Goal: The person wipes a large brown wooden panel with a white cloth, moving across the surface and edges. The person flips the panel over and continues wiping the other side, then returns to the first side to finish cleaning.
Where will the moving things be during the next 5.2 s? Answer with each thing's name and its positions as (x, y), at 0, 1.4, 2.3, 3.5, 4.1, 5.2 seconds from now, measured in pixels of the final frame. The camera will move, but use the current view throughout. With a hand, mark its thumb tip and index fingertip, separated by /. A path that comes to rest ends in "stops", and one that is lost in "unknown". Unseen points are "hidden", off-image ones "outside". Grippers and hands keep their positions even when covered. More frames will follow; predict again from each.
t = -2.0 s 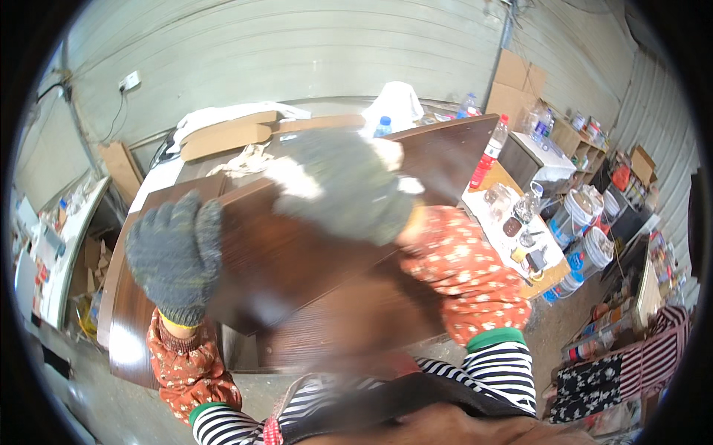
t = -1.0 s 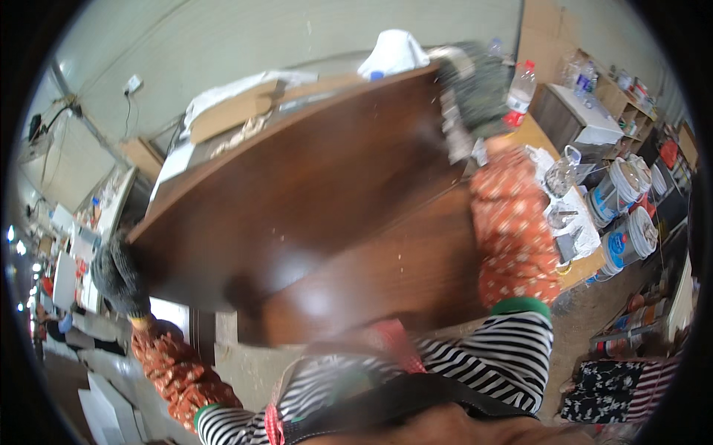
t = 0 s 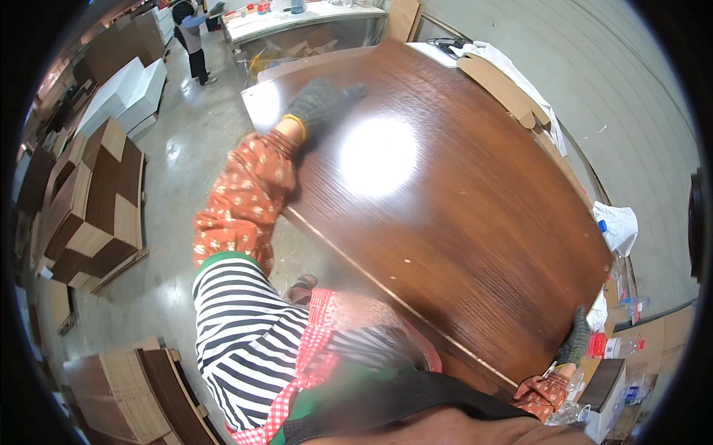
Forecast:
large brown wooden panel: (446, 211) (356, 137) (346, 119) (365, 95) (372, 88) (350, 114)
left hand: (345, 101)/(357, 93) (253, 133)/(263, 119) (250, 117)/(258, 104) (240, 113)/(262, 93) (251, 84)/(269, 79) (218, 148)/(228, 135)
right hand: (582, 307)/(571, 302) (337, 218)/(364, 221) (326, 208)/(351, 214) (334, 261)/(338, 281) (335, 283)/(336, 308) (337, 250)/(347, 273)

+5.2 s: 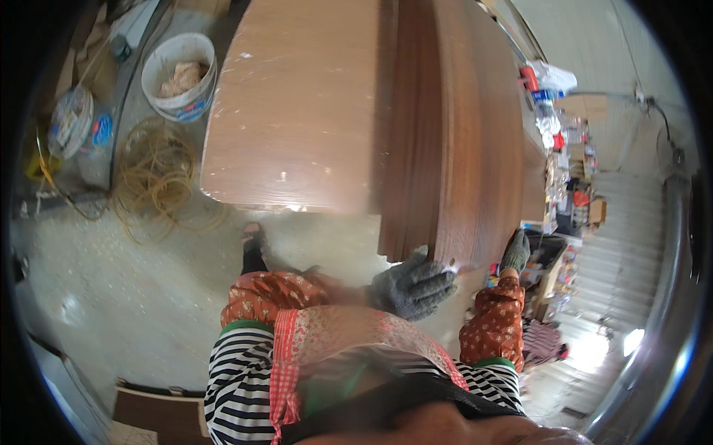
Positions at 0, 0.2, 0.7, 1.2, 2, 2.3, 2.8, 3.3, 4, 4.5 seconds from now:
large brown wooden panel: (534, 184) (534, 184) (534, 184) (534, 184) (531, 187) (521, 186) (511, 180) (519, 182) (536, 156) (536, 156)
white wiping cloth: (550, 172) (550, 172) (550, 172) (550, 172) (550, 172) (550, 172) (553, 171) (531, 178) (502, 166) (500, 138)
left hand: (429, 307)/(446, 292) (432, 322)/(447, 312) (425, 284)/(430, 278) (492, 246)/(501, 240) (492, 207)/(492, 199) (486, 206)/(483, 198) (482, 206)/(477, 200) (489, 206)/(485, 197) (372, 55)/(339, 36) (407, 71)/(384, 42)
right hand: (517, 230)/(516, 230) (507, 245)/(512, 239) (411, 339)/(410, 334) (460, 287)/(458, 281) (541, 196)/(555, 189) (537, 173)/(546, 167) (559, 175)/(560, 169) (531, 186)/(536, 174) (510, 177)/(514, 164) (512, 146)/(512, 126)

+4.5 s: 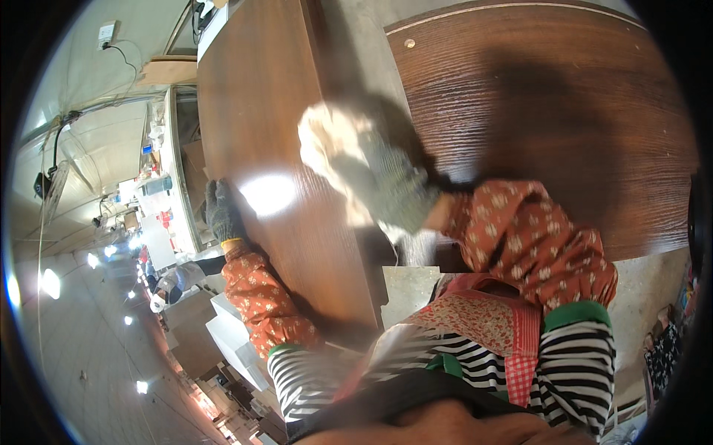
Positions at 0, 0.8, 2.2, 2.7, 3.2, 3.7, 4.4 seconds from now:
white wiping cloth: (334, 145) outside hidden hidden hidden hidden (356, 65)
left hand: (226, 186)/(215, 180) (226, 179)/(218, 176) (243, 138)/(238, 142) (237, 140)/(233, 144) (242, 140)/(234, 142) (257, 117)/(235, 118) (226, 176)/(215, 185)
right hand: (324, 159)/(317, 117) (410, 2)/outside unknown

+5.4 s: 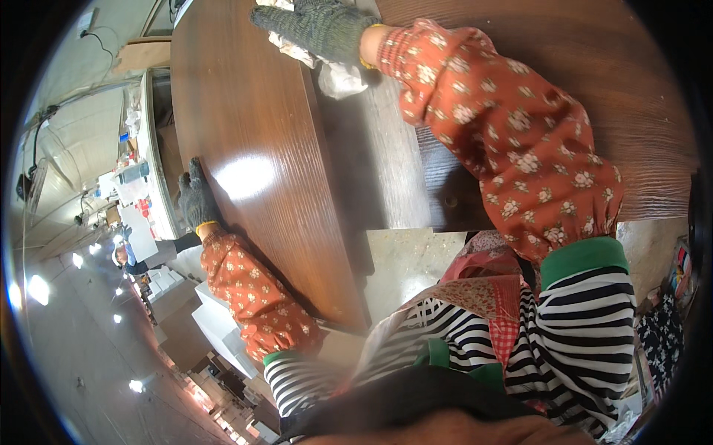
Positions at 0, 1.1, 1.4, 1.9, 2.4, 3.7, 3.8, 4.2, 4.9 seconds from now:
white wiping cloth: (306, 50) (325, 79) (339, 141) (350, 218) (337, 92) (335, 57) (342, 106) (387, 260) (588, 90)
left hand: (195, 183)/(193, 161) (195, 169)/(188, 160) (192, 174)/(188, 153) (195, 159)/(187, 168) (197, 156)/(189, 168) (194, 163)/(193, 179) (192, 160)/(189, 177) (190, 150)/(189, 154) (331, 129)/(339, 82)
right hand: (269, 15)/(265, 6) (275, 33)/(278, 31) (294, 99)/(285, 84) (319, 270)/(338, 248) (300, 107)/(296, 93) (302, 98)/(340, 104) (314, 169)/(364, 167) (397, 315)/(385, 303) (606, 141)/(613, 100)

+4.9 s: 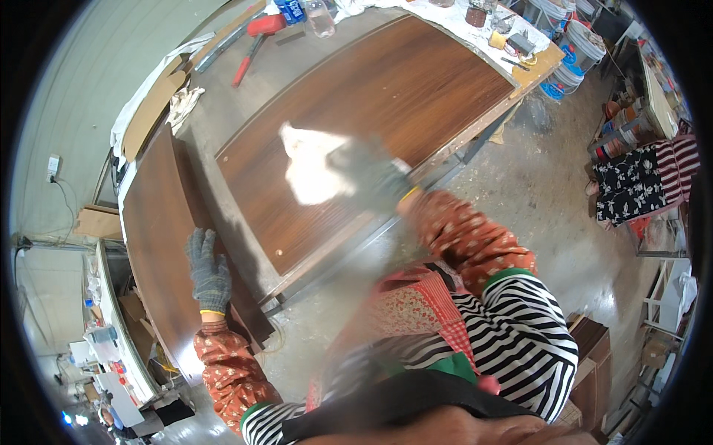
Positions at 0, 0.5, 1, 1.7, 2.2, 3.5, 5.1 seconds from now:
white wiping cloth: (315, 165) (517, 45) (400, 94) (255, 261) (175, 255) (288, 88) (396, 106)
left hand: (218, 260)/(211, 233) (199, 249)/(193, 231) (464, 117)/(436, 93) (273, 255)/(256, 256) (210, 238)/(186, 229) (303, 97)/(292, 80) (433, 134)/(409, 111)
right hand: (346, 179)/(341, 152) (507, 56)/(523, 54) (463, 105)/(450, 86) (466, 76)/(471, 59) (476, 74)/(481, 60) (483, 74)/(490, 64) (500, 52)/(485, 42)

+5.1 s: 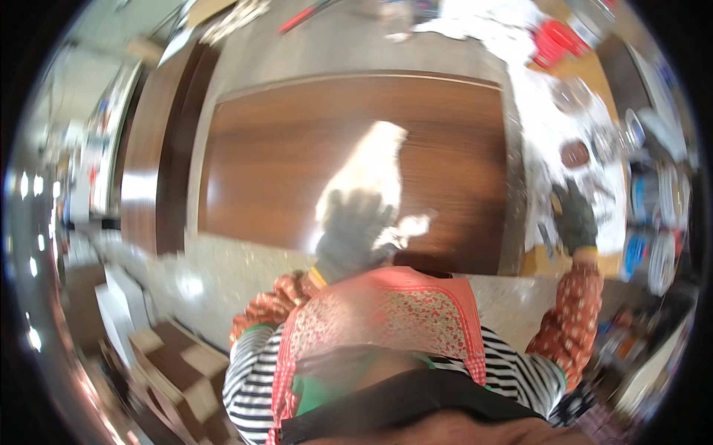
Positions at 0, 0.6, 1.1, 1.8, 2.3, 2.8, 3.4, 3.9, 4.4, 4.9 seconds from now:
white wiping cloth: (368, 178) (204, 203) (198, 202) (206, 206) (206, 216) (217, 209) (220, 211) (223, 207) (191, 220) (218, 172)
small sanding block: hidden (562, 183) (404, 158) (368, 165) (353, 169) (344, 173) (342, 173) (351, 169) (344, 173) (351, 173)
left hand: (375, 231)/(370, 195) (215, 208)/(202, 205) (204, 212)/(191, 207) (228, 219)/(210, 207) (222, 218)/(212, 211) (219, 222)/(210, 214) (219, 228)/(211, 223) (225, 222)/(220, 205) (198, 222)/(189, 228) (220, 185)/(211, 183)
right hand: (559, 209)/(557, 185) (565, 189)/(568, 167) (413, 157)/(399, 145) (381, 163)/(362, 151) (370, 166)/(346, 160) (359, 171)/(337, 164) (356, 170)/(337, 163) (361, 169)/(349, 161) (351, 175)/(342, 164) (366, 168)/(349, 164)

